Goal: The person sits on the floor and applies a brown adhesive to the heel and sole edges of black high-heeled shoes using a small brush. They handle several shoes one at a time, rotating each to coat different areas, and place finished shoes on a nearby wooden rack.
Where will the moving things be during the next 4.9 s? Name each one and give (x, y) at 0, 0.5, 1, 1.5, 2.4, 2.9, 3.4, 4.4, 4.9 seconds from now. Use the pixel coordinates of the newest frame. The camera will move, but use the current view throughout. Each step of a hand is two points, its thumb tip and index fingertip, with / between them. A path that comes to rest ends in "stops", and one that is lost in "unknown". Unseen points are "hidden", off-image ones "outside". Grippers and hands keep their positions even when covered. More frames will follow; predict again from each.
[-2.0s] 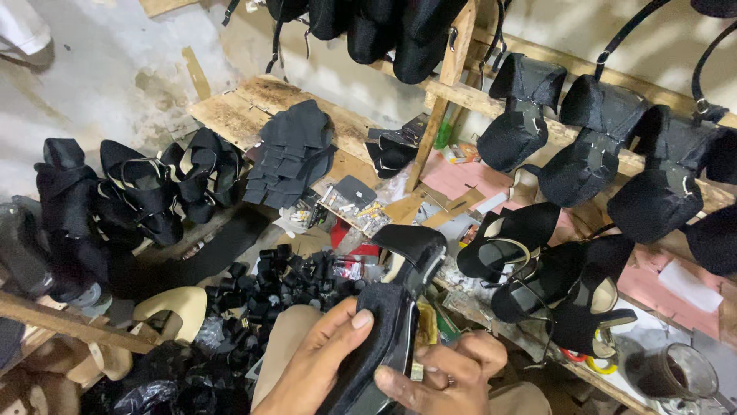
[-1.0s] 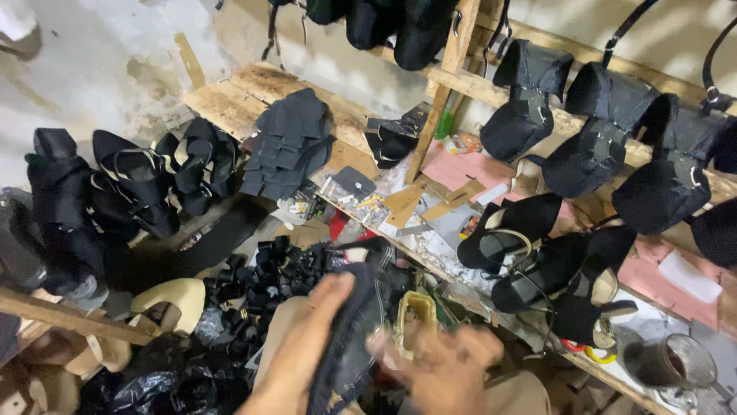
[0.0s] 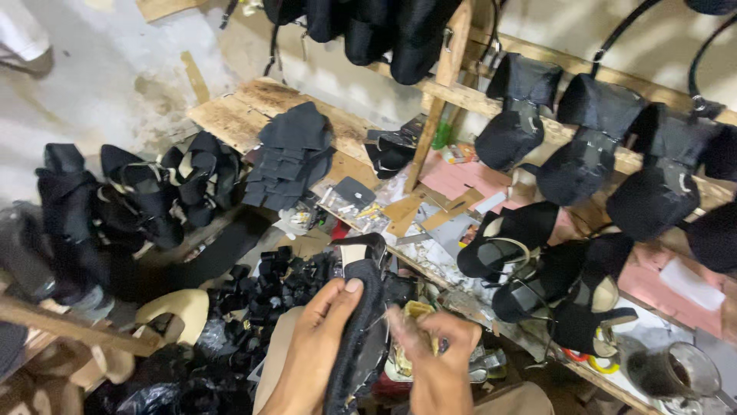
black pointed ankle-strap shoe: (363, 323) (365, 325) (362, 328) (358, 331) (346, 292) (345, 316) (375, 329) (375, 352) (366, 353)
left hand: (355, 286)/(365, 300) (363, 283)/(375, 296) (363, 285)/(373, 302) (352, 282)/(364, 294) (323, 297)/(339, 290) (325, 333)/(327, 308) (361, 348)/(360, 324) (354, 352)/(360, 346) (356, 326)/(347, 347)
right hand: (407, 344)/(390, 318) (356, 383)/(352, 384) (368, 367)/(359, 366) (352, 385)/(339, 373) (402, 320)/(432, 260) (409, 343)/(430, 340) (386, 348)/(382, 347) (426, 349)/(392, 312) (392, 379)/(353, 372)

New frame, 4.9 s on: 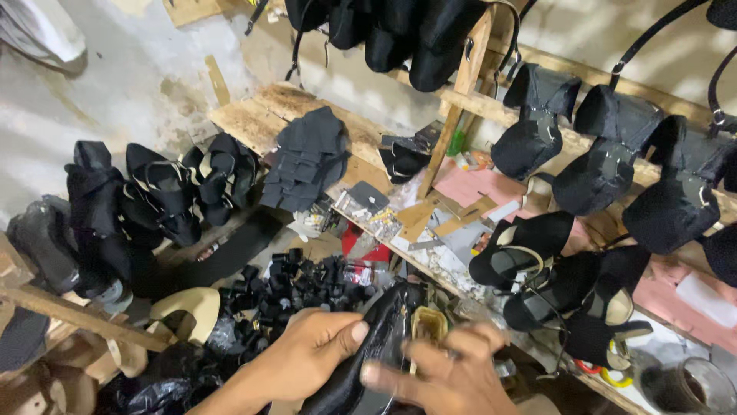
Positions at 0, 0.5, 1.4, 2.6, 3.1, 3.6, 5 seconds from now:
black pointed ankle-strap shoe: (374, 357) (336, 359) (368, 364) (361, 333) (372, 316) (382, 323) (379, 319)
left hand: (365, 330)/(355, 351) (336, 302)/(355, 327) (373, 307)/(387, 339) (344, 267)/(363, 294) (374, 326)/(381, 310) (356, 303)/(368, 279) (367, 304)/(364, 308)
right hand: (400, 383)/(362, 374) (420, 352)/(410, 316) (429, 350)/(394, 321) (394, 357)/(429, 298) (374, 346)/(459, 270) (445, 339)/(432, 296) (426, 373)/(382, 362)

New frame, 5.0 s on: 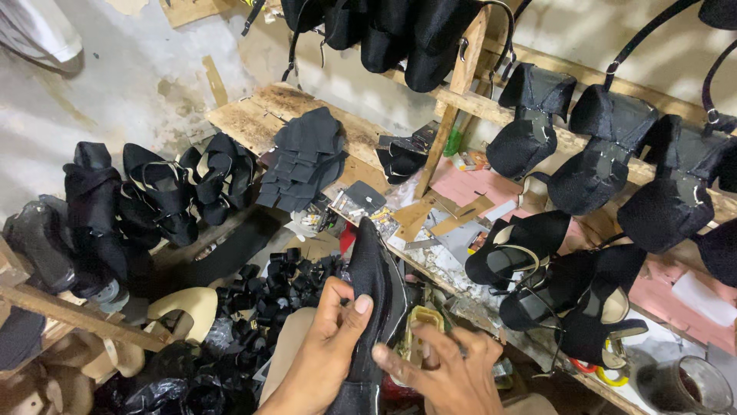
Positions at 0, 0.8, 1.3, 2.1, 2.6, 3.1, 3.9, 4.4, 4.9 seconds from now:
black pointed ankle-strap shoe: (374, 317) (380, 325) (388, 347) (335, 329) (333, 335) (374, 357) (470, 271) outside outside
left hand: (363, 302)/(359, 306) (365, 324)/(358, 331) (369, 348)/(363, 348) (329, 291)/(332, 299) (311, 314)/(328, 312) (358, 335)/(367, 327) (454, 257)/(460, 259) outside (663, 375)/(681, 336)
right hand: (421, 371)/(377, 360) (418, 355)/(405, 341) (424, 336)/(419, 326) (377, 378)/(393, 352) (421, 350)/(439, 344) (440, 344)/(409, 306) (480, 360)/(605, 324) unknown

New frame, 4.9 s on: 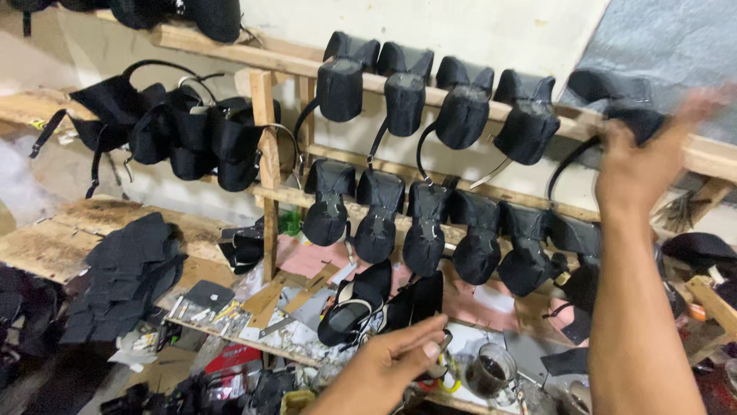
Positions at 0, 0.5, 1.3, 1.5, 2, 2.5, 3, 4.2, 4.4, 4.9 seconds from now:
black pointed ankle-strap shoe: (355, 304) (355, 304) (355, 304) (350, 313) (285, 409) outside (242, 396) (263, 366) (264, 370) (261, 410)
left hand: (433, 353)/(442, 322) (351, 245)/(359, 229) (344, 366)/(336, 321) (334, 336)/(321, 322) outside outside outside outside outside outside
right hand: (611, 126)/(713, 103) (457, 198)/(466, 169) outside outside (283, 387)/(356, 344) outside outside outside outside outside

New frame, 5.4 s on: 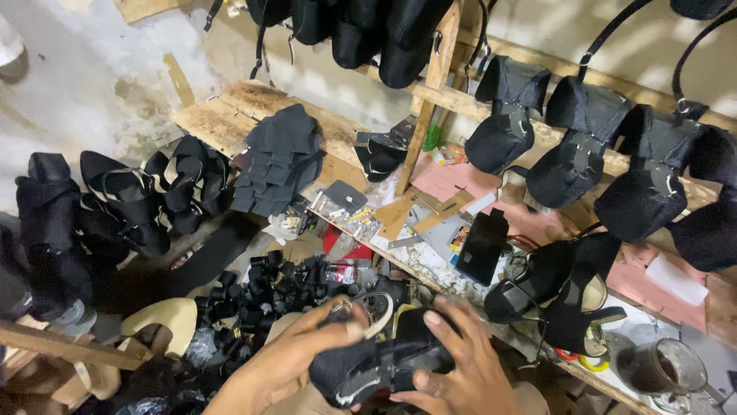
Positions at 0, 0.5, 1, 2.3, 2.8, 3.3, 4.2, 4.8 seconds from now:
black pointed ankle-strap shoe: (386, 357) (342, 340) (337, 359) (353, 414) outside outside (359, 375) (368, 353)
left hand: (352, 321)/(365, 317) (318, 297)/(332, 293) (331, 312)/(338, 291) (373, 328)/(385, 334) (365, 328)/(375, 337) (370, 342)/(381, 352) (340, 307)/(349, 315) (352, 346)/(358, 348)
right hand: (393, 399)/(413, 375) (370, 366)/(375, 357) (398, 361)/(411, 341) (423, 378)/(383, 361) (413, 400)/(373, 379) (411, 399)/(367, 387) outside/(411, 352) outside/(433, 337)

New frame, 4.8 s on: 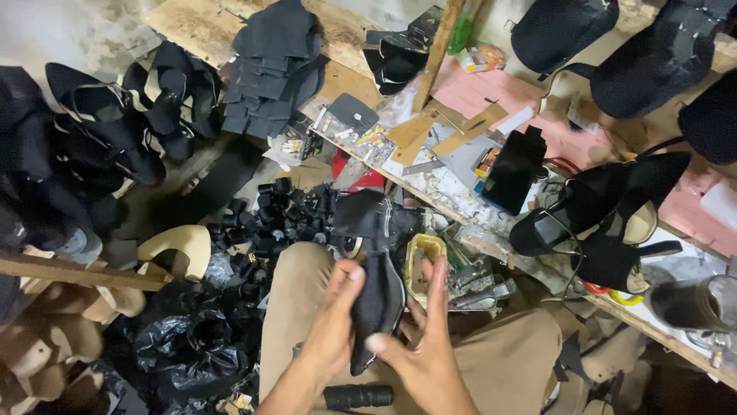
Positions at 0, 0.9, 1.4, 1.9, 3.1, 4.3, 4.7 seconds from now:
black pointed ankle-strap shoe: (374, 277) (380, 298) (384, 303) (383, 305) (382, 313) (378, 306) (360, 293)
left hand: (357, 269)/(364, 271) (363, 288)/(383, 269) (370, 302)/(391, 273) (368, 298)/(389, 271) (364, 307)/(391, 282) (360, 284)/(383, 265) (334, 268)/(351, 265)
right hand: (372, 339)/(444, 261) (449, 278)/(436, 302) (438, 323)/(408, 284) (438, 327)/(401, 306) (420, 338)/(392, 331) (416, 350)/(374, 336) (407, 297)/(425, 262)

